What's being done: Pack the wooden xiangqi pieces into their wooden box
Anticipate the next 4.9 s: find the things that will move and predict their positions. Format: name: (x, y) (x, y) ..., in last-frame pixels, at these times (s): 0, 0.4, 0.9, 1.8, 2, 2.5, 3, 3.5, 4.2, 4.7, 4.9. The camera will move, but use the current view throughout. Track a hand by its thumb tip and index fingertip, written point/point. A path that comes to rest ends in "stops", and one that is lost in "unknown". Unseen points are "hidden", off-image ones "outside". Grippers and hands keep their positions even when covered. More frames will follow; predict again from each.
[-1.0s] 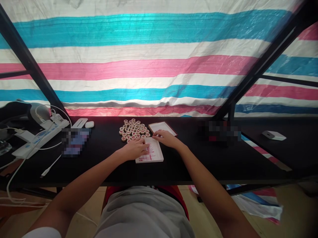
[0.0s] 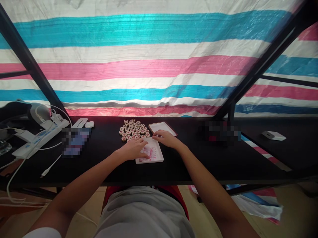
red-edged box lid: (162, 129) (162, 129) (162, 129) (170, 129) (171, 130) (171, 130) (171, 130) (171, 130) (171, 130) (174, 130) (174, 130)
folded red-lined xiangqi board sheet: (147, 153) (147, 153) (147, 150) (143, 134) (141, 135) (151, 137) (150, 134) (151, 131) (158, 132) stops
left hand: (149, 157)/(148, 146) (149, 156)/(144, 150) (150, 152)/(150, 146) (144, 135)/(144, 135) (142, 132)/(142, 132) (142, 140)/(149, 137) (141, 136)/(146, 136) (144, 140)/(149, 135) (141, 147)/(146, 148) (139, 147)/(146, 153) (140, 148)/(146, 153)
right hand: (153, 137)/(152, 138) (153, 137)/(152, 138) (153, 137)/(153, 138) (158, 131)/(157, 128) (152, 134)/(149, 128) (156, 137)/(148, 132) (157, 134)/(148, 131) (160, 133)/(151, 130) (158, 133)/(154, 130) (162, 131)/(160, 120) (160, 132)/(158, 122)

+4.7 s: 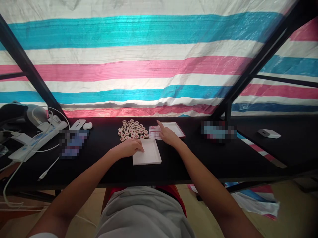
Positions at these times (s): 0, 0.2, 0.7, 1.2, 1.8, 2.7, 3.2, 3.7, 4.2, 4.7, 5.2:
round wooden xiangqi piece: hidden hidden hidden hidden hidden (117, 132) (116, 133) (118, 133) (132, 135) (134, 145) (122, 134)
left hand: (138, 148)/(145, 154) (139, 148)/(145, 153) (141, 148)/(146, 151) (128, 144)/(122, 143) (128, 140)/(124, 141) (118, 138)/(117, 122) (118, 135)/(116, 134) (119, 138)/(120, 134) (133, 138)/(135, 134) (134, 148)/(139, 145) (125, 138)/(125, 133)
right hand: (160, 132)/(158, 121) (158, 132)/(156, 122) (163, 132)/(159, 124) (160, 132)/(158, 127) (159, 133)/(157, 129) (158, 134)/(155, 130) (157, 135)/(155, 130) (159, 133)/(156, 128) (160, 132)/(160, 128) (159, 134)/(156, 129) (155, 133)/(156, 128)

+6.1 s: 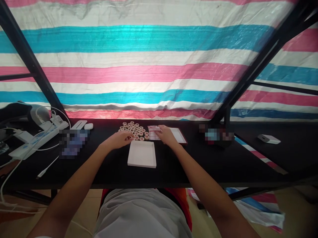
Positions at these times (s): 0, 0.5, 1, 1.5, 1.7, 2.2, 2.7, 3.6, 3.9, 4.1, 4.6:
folded red-lined xiangqi board sheet: (155, 133) (147, 138) (142, 151) (145, 149) (145, 150) (142, 152) stops
round wooden xiangqi piece: hidden hidden hidden hidden hidden hidden hidden (118, 134) (119, 133) (132, 138) (134, 142)
left hand: (132, 139)/(134, 139) (131, 142)/(132, 142) (130, 142)/(129, 142) (130, 143)/(130, 142) (131, 143)/(130, 143) (131, 143)/(131, 143) (133, 138)/(130, 140) (120, 137)/(118, 135) (119, 134)/(118, 133) (133, 142)/(134, 141) (136, 141)/(132, 143)
right hand: (157, 130)/(156, 130) (148, 134)/(146, 124) (143, 141)/(140, 134) (149, 142)/(144, 142) (147, 144)/(146, 149) (144, 150)/(142, 151) (150, 145)/(145, 148) (149, 143)/(152, 141) (151, 144)/(153, 143) stops

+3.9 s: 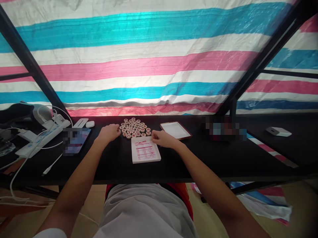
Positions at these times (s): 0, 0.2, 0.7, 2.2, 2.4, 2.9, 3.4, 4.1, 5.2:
round wooden xiangqi piece: (120, 130) (133, 135) (135, 139) hidden hidden hidden (133, 141) stops
round wooden xiangqi piece: hidden hidden hidden hidden hidden hidden (124, 134) (145, 141) (141, 140)
left hand: (121, 132)/(119, 131) (134, 140)/(135, 138) (137, 138)/(133, 140) (142, 143)/(140, 145) (139, 137)/(138, 138) (141, 148)/(142, 148) (125, 137)/(125, 136) (147, 145)/(147, 147) (124, 135)/(123, 135)

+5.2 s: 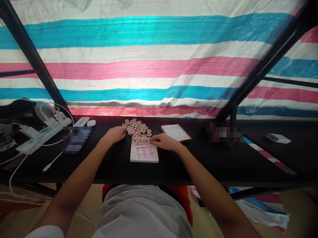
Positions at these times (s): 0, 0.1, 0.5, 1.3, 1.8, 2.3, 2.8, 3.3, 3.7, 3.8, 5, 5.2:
round wooden xiangqi piece: (125, 132) (125, 132) (126, 131) (142, 140) (146, 141) stops
round wooden xiangqi piece: hidden hidden hidden hidden hidden hidden (128, 134) (127, 134) (134, 143) stops
left hand: (125, 135)/(124, 135) (125, 134)/(124, 135) (127, 133)/(128, 131) (141, 146)/(147, 143) (150, 144)/(148, 144) (128, 129)/(129, 128) (130, 134)/(130, 135) (127, 135)/(127, 136) (135, 147)/(135, 147) (135, 150)/(135, 150) (128, 140)/(127, 139) (127, 138)/(126, 138)

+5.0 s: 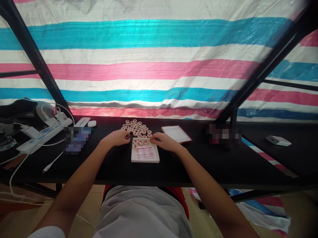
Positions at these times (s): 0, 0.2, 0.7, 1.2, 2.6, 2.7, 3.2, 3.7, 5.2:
round wooden xiangqi piece: (128, 136) (128, 136) (140, 147) (141, 146) hidden hidden hidden hidden hidden
round wooden xiangqi piece: hidden hidden hidden (135, 133) (145, 146) stops
left hand: (129, 140)/(128, 140) (128, 138)/(127, 139) (142, 149)/(142, 150) (132, 134)/(137, 134) (146, 150)/(146, 150) (146, 149)/(145, 150) (146, 145)/(147, 140) (144, 150)/(149, 138) (141, 149)/(143, 136)
right hand: (152, 141)/(150, 142) (152, 141)/(150, 142) (152, 141)/(150, 142) (160, 137)/(149, 134) (153, 137)/(152, 137) (153, 137)/(152, 138) (153, 135)/(150, 137) (155, 135)/(155, 135) (149, 148)/(145, 139)

